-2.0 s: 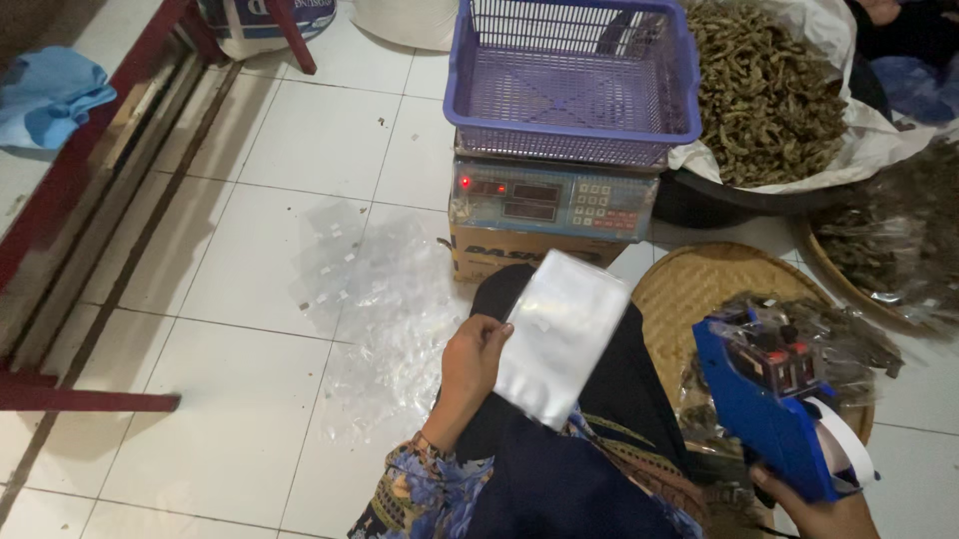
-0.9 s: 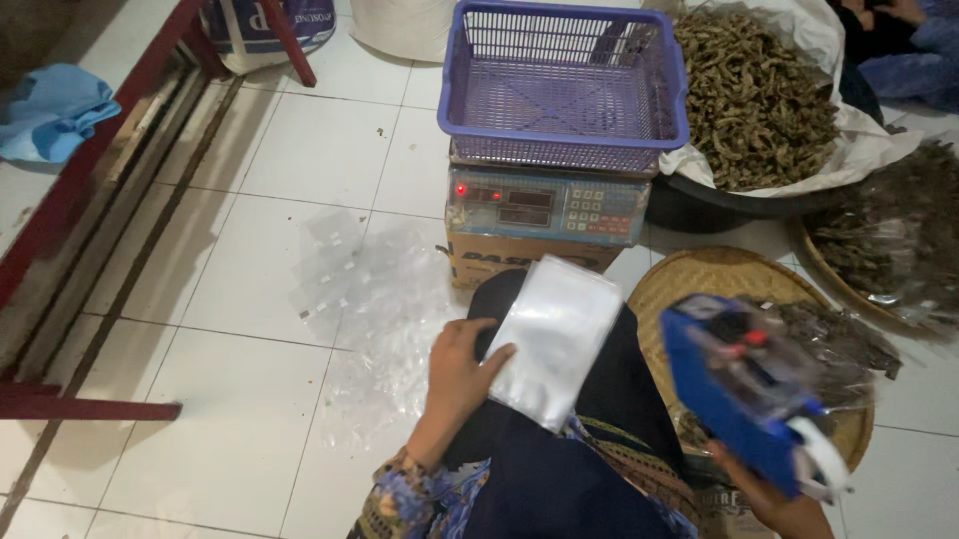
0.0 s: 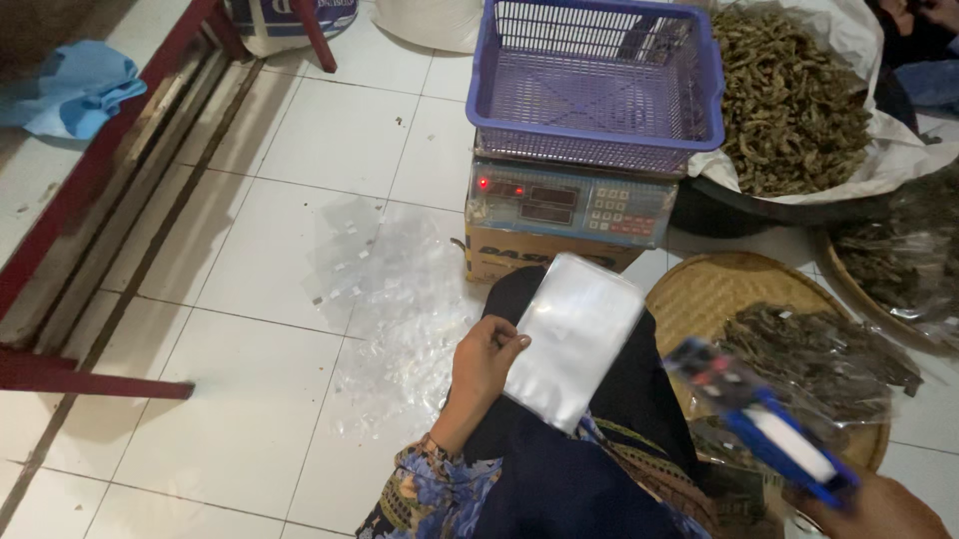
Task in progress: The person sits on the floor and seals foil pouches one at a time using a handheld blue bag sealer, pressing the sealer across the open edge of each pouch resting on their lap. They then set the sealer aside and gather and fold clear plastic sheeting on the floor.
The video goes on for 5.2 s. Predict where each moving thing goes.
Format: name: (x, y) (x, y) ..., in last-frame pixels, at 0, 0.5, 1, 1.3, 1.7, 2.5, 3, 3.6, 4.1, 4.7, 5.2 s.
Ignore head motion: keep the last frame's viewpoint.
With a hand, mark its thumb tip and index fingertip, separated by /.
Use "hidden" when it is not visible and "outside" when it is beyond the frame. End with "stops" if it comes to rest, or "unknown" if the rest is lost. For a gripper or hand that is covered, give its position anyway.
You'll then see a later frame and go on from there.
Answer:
blue handheld label gun: (757, 419) (824, 404) (716, 387) (615, 373) (714, 411) (688, 385) (647, 380) (816, 419) (751, 391) (666, 395) (829, 432)
clear plastic pouch: (572, 341) (538, 346) hidden hidden hidden hidden hidden hidden hidden hidden hidden
left hand: (527, 340)/(513, 338) (488, 328)/(490, 314) (499, 342)/(482, 318) (537, 341)/(514, 321) (529, 339)/(513, 338) (539, 347)/(515, 322) (530, 336)/(513, 335) (395, 319)/(358, 302) (538, 345)/(514, 322) (531, 340)/(510, 330) (512, 326)/(505, 325)
right hand: (787, 483)/(802, 445) (770, 465)/(792, 441) (709, 462)/(709, 428) (664, 434)/(677, 390) (750, 486)/(767, 447) (690, 453)/(708, 430) (698, 443)/(707, 402) (786, 483)/(821, 450) (731, 462)/(731, 438) (718, 461)/(729, 422) (801, 502)/(824, 481)

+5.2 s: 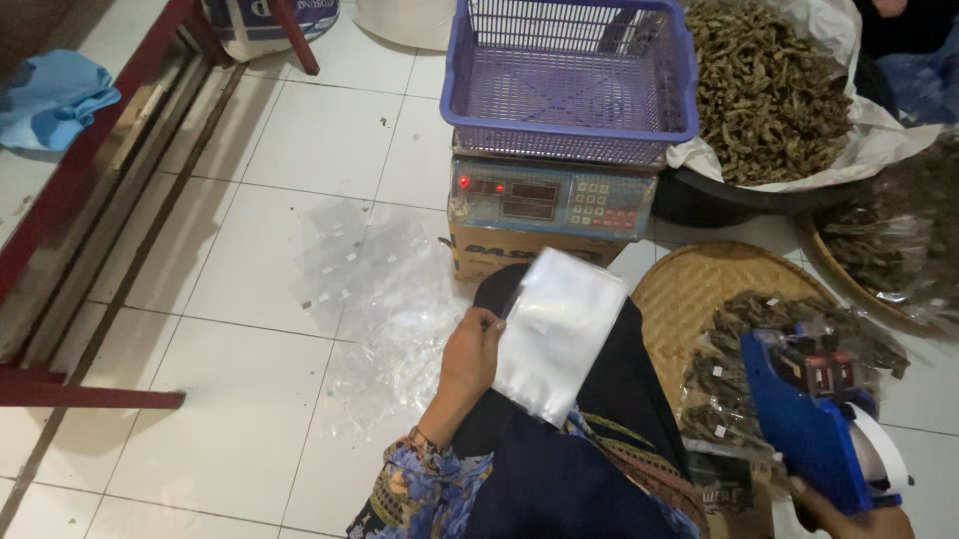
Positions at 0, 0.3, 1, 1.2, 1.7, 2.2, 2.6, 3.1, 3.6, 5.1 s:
blue handheld label gun: (817, 416) (805, 402) (805, 383) (677, 369) (653, 369) (774, 408) (764, 404) (790, 398) (766, 378) (827, 406)
left hand: (500, 323)/(492, 322) (485, 326)/(484, 322) (509, 334)/(490, 314) (518, 335)/(502, 311) (518, 332)/(506, 325) (510, 327)/(506, 319) (505, 325)/(506, 315) (393, 328)/(378, 318) (527, 336)/(503, 315) (398, 330)/(360, 309)
right hand: (791, 486)/(813, 464) (779, 471)/(800, 451) (751, 448)/(756, 429) (685, 438)/(688, 412) (706, 429)/(714, 395) (779, 483)/(794, 455) (759, 476)/(777, 453) (765, 452)/(786, 426) (736, 443)/(740, 425) (770, 459)/(788, 467)

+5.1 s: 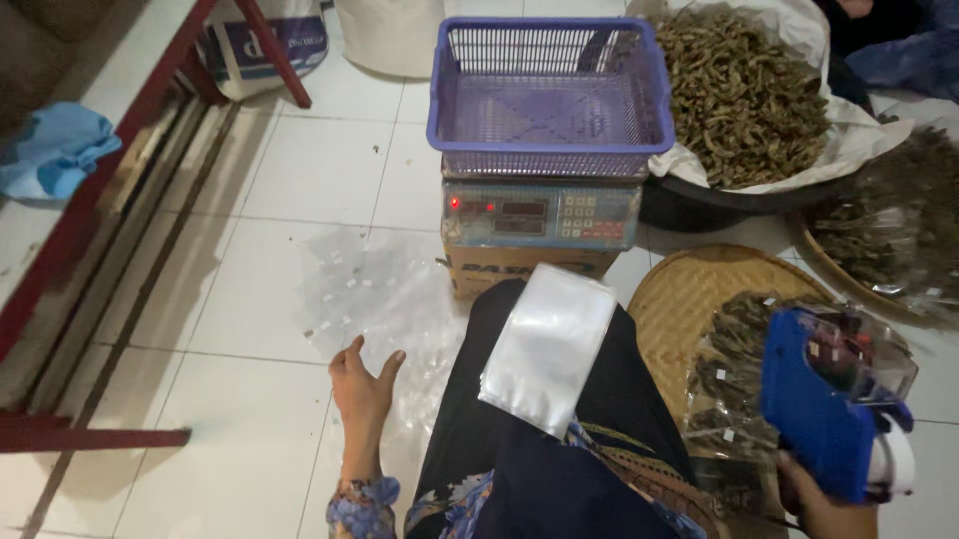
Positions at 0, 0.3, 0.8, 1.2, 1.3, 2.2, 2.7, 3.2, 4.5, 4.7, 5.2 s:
blue handheld label gun: (832, 401) (762, 382) (602, 366) (760, 395) (770, 398) (612, 366) (775, 411) (650, 363) (800, 383) (705, 371) (608, 367)
clear plastic pouch: (547, 349) (547, 349) (550, 344) (511, 347) (456, 346) hidden hidden hidden hidden hidden hidden
clear plastic pouch: hidden hidden hidden hidden (545, 346) (546, 342) (512, 346) hidden hidden hidden hidden
clear plastic pouch: hidden hidden hidden hidden hidden hidden hidden (541, 346) (470, 337) (421, 363) hidden
left hand: (400, 352)/(361, 334) (516, 357)/(491, 335) (515, 348)/(495, 345) (451, 339)/(447, 341) (409, 342)/(403, 340) (510, 350)/(490, 352) (462, 338)/(466, 340) (463, 351)/(441, 330) (419, 338)/(423, 333) (387, 350)/(387, 349) (524, 354)/(502, 325)
right hand: (780, 459)/(799, 467) (742, 453)/(743, 427) (653, 422)/(665, 378) (765, 466)/(781, 439) (762, 468)/(778, 430) (662, 421)/(668, 375) (760, 470)/(783, 433) (672, 431)/(686, 398) (750, 446)/(756, 432) (707, 441)/(705, 411) (662, 419)/(670, 380)

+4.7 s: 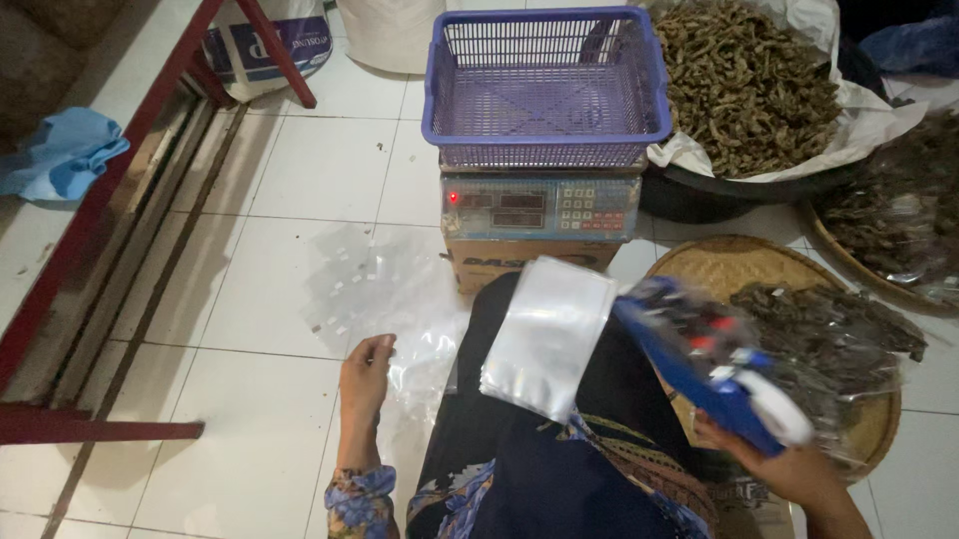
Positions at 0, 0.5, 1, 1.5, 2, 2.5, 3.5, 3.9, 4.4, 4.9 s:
blue handheld label gun: (707, 362) (609, 359) (811, 391) (801, 386) (626, 363) (689, 372) (761, 383) (599, 357) (756, 397) (796, 391)
left hand: (390, 344)/(391, 343) (524, 347)/(502, 318) (512, 337)/(492, 324) (493, 324)/(491, 326) (430, 333)/(410, 317) (515, 348)/(494, 336) (401, 334)/(405, 322) (501, 341)/(481, 318) (508, 337)/(496, 336) (488, 328)/(486, 307)
right hand: (709, 433)/(708, 402) (662, 410)/(671, 371) (783, 457)/(812, 413) (751, 442)/(768, 422) (665, 420)/(669, 393) (738, 435)/(754, 410) (741, 452)/(735, 426) (650, 411)/(659, 358) (784, 470)/(803, 458) (781, 462)/(802, 429)

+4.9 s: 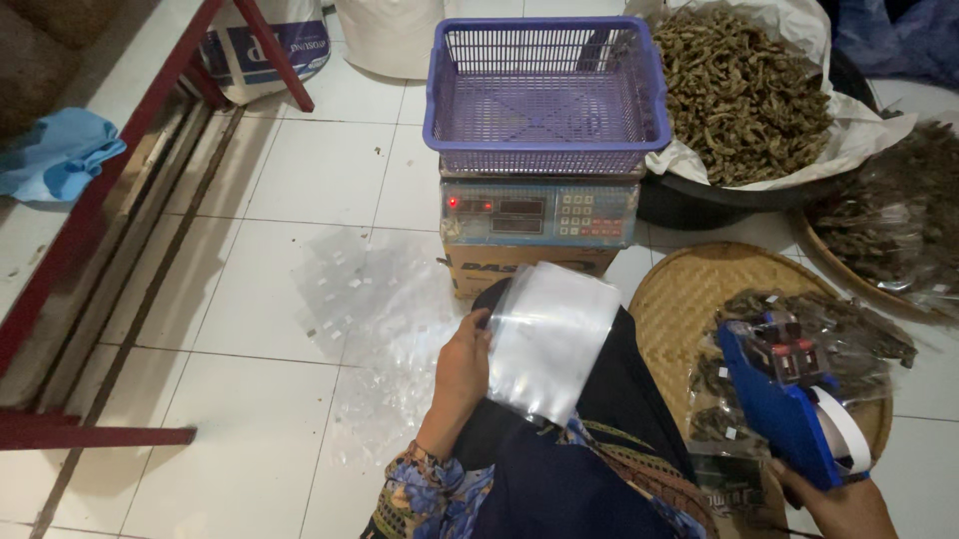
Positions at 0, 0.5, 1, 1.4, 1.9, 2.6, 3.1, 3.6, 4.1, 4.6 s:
blue handheld label gun: (791, 397) (851, 404) (601, 360) (654, 369) (790, 392) (771, 394) (594, 379) (727, 395) (765, 388) (602, 363)
clear plastic pouch: (535, 341) (428, 345) hidden hidden hidden hidden hidden hidden hidden hidden
clear plastic pouch: hidden (550, 341) (550, 341) (551, 336) (521, 353) hidden hidden hidden hidden hidden
clear plastic pouch: hidden hidden hidden hidden hidden (545, 348) (553, 345) (524, 350) hidden hidden
left hand: (487, 333)/(484, 313) (385, 341)/(378, 320) (512, 340)/(494, 321) (509, 339)/(496, 335) (476, 336)/(481, 334) (400, 359)/(370, 338) (510, 346)/(493, 330) (482, 343)/(480, 340) (421, 342)/(400, 324) (521, 333)/(502, 328)
right hand: (777, 468)/(797, 435) (788, 457)/(805, 450) (643, 415)/(655, 368) (710, 428)/(714, 384) (770, 463)/(795, 421) (726, 459)/(734, 439) (637, 431)/(642, 388) (757, 459)/(772, 443) (740, 451)/(752, 430) (651, 418)/(662, 370)

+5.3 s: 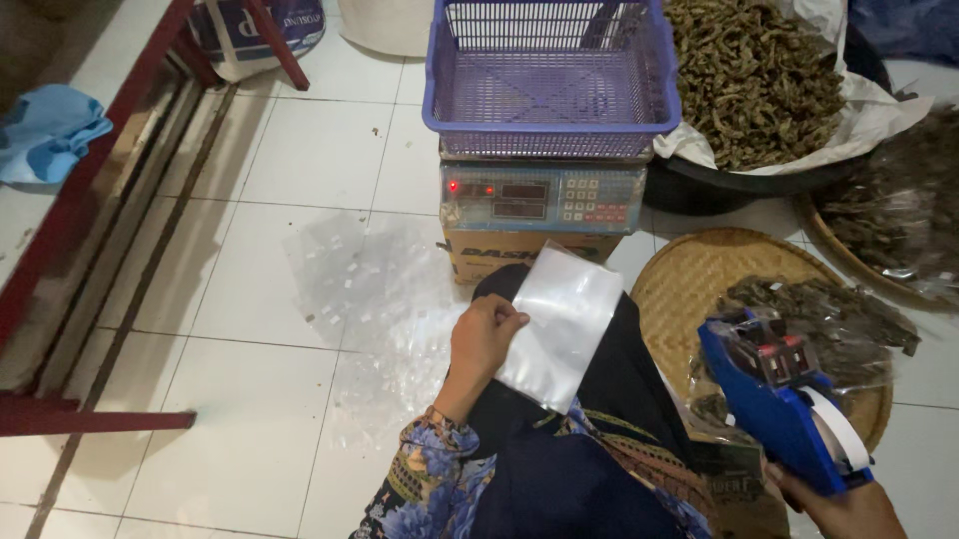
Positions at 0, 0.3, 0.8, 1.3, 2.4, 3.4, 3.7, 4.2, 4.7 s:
blue handheld label gun: (782, 401) (787, 388) (738, 385) (609, 346) (704, 359) (807, 390) (817, 391) (712, 364) (621, 347)
clear plastic pouch: (556, 325) (531, 332) hidden hidden hidden hidden hidden hidden hidden
left hand: (525, 319)/(509, 317) (490, 311)/(488, 306) (496, 325)/(477, 307) (523, 316)/(503, 314) (452, 314)/(434, 297) (511, 311)/(503, 311) (490, 308)/(492, 299) (474, 315)/(454, 294) (526, 322)/(499, 314)
right hand: (772, 472)/(795, 423) (765, 458)/(792, 422) (726, 455)/(727, 423) (660, 399)/(668, 352) (706, 431)/(708, 395) (777, 454)/(791, 455) (777, 446)/(795, 430) (711, 431)/(718, 408) (667, 400)/(681, 360)

